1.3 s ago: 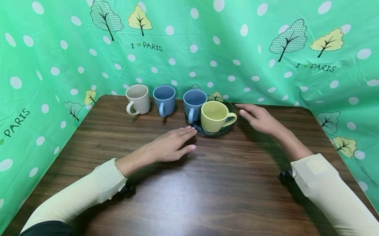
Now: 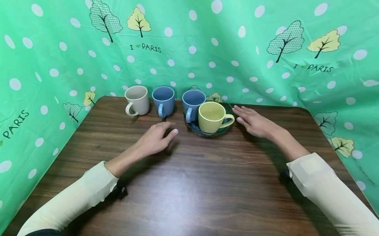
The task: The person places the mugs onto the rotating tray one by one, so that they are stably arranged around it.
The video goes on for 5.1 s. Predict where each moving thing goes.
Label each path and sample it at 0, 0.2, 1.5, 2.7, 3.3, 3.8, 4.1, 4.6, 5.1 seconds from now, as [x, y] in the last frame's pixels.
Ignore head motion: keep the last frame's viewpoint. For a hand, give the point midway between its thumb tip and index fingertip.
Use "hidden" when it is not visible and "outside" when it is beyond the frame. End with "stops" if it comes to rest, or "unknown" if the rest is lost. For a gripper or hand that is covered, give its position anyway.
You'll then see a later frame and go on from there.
yellow mug: [212, 117] [211, 117] [207, 117] [204, 116] [203, 116] stops
blue mug: [193, 104] [193, 104] [193, 100] [194, 98] [195, 97] [196, 96] stops
left hand: [182, 127] [179, 125] [166, 118] [168, 110] stops
right hand: [241, 114] [241, 115] [242, 119] [242, 122] stops

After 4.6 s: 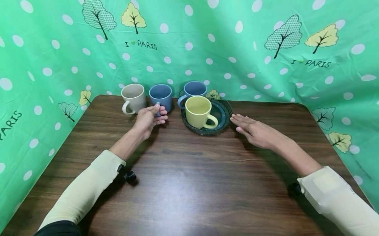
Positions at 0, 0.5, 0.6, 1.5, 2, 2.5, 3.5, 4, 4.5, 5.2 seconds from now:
blue mug: [195, 92] [195, 92] [195, 92] [195, 92] [195, 92] [195, 92] [197, 90] [199, 90] [201, 89] [203, 90]
right hand: [240, 124] [241, 121] [241, 119] [235, 108] [233, 105] [231, 104] [233, 108] [234, 110] [236, 113] [237, 116]

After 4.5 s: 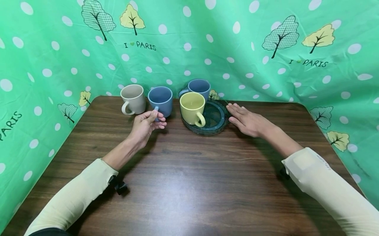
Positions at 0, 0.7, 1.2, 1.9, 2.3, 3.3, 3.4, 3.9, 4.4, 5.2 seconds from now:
yellow mug: [192, 108] [192, 107] [191, 106] [190, 105] [190, 103] [191, 99] [192, 99] [193, 97] [195, 96] [199, 94]
blue mug: [200, 89] [202, 90] [203, 90] [205, 91] [207, 92] [212, 93] [213, 94] [215, 94] [218, 96] [221, 98]
right hand: [235, 113] [236, 116] [237, 118] [238, 121] [238, 124] [235, 130] [234, 131] [231, 134] [227, 137] [221, 140]

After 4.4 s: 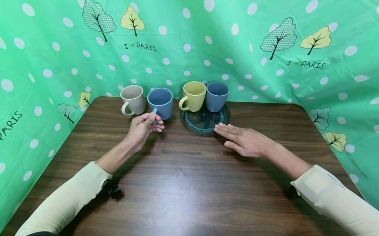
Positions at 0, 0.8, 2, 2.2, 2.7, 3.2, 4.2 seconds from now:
yellow mug: [194, 96] [198, 95] [201, 94] [202, 94] stops
blue mug: [160, 104] [163, 104] [176, 100] [179, 99] [185, 100] [190, 101] [191, 104]
blue mug: [217, 96] [220, 99] [222, 102] stops
left hand: [162, 116] [164, 117] [177, 112] [181, 111] [187, 111] [193, 112] [198, 115]
right hand: [226, 138] [220, 141] [213, 143] [212, 143] unknown

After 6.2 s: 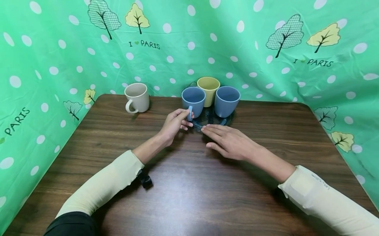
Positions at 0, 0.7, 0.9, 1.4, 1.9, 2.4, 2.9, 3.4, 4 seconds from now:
left hand: [197, 112] [191, 112] [189, 112] [182, 113] [179, 114] [176, 115] [172, 115] [165, 115] [158, 115]
right hand: [211, 139] [216, 136] [217, 136] [224, 135] [231, 134] unknown

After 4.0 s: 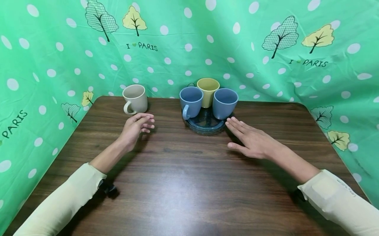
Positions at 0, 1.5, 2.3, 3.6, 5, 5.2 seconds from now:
left hand: [156, 117] [141, 115] [131, 113] [126, 109] [137, 106] [137, 106]

